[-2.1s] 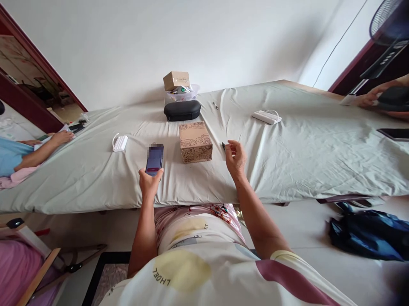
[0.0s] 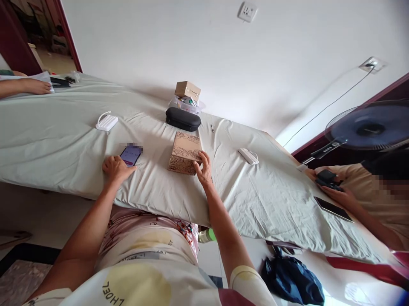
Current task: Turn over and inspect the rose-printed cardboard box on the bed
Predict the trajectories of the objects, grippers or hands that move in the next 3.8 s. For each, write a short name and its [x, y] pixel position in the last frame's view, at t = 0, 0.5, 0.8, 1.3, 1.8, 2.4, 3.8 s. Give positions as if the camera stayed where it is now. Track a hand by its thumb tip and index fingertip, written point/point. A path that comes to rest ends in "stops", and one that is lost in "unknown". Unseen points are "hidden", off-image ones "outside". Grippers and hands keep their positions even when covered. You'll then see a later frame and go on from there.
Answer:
rose-printed cardboard box: [185, 152] [186, 152] [186, 152] [187, 144] [188, 146] [185, 143] [188, 147]
left hand: [137, 164]/[121, 158] [164, 152]/[160, 147] [176, 155]/[178, 152] [172, 158]/[173, 151] [168, 164]/[170, 155] [164, 156]/[163, 150] [170, 159]/[164, 148]
right hand: [195, 160]/[197, 153] [195, 161]/[197, 154] [195, 163]/[198, 156] [193, 166]/[196, 158] [192, 170]/[190, 170] [187, 170]/[186, 169] [207, 161]/[206, 159]

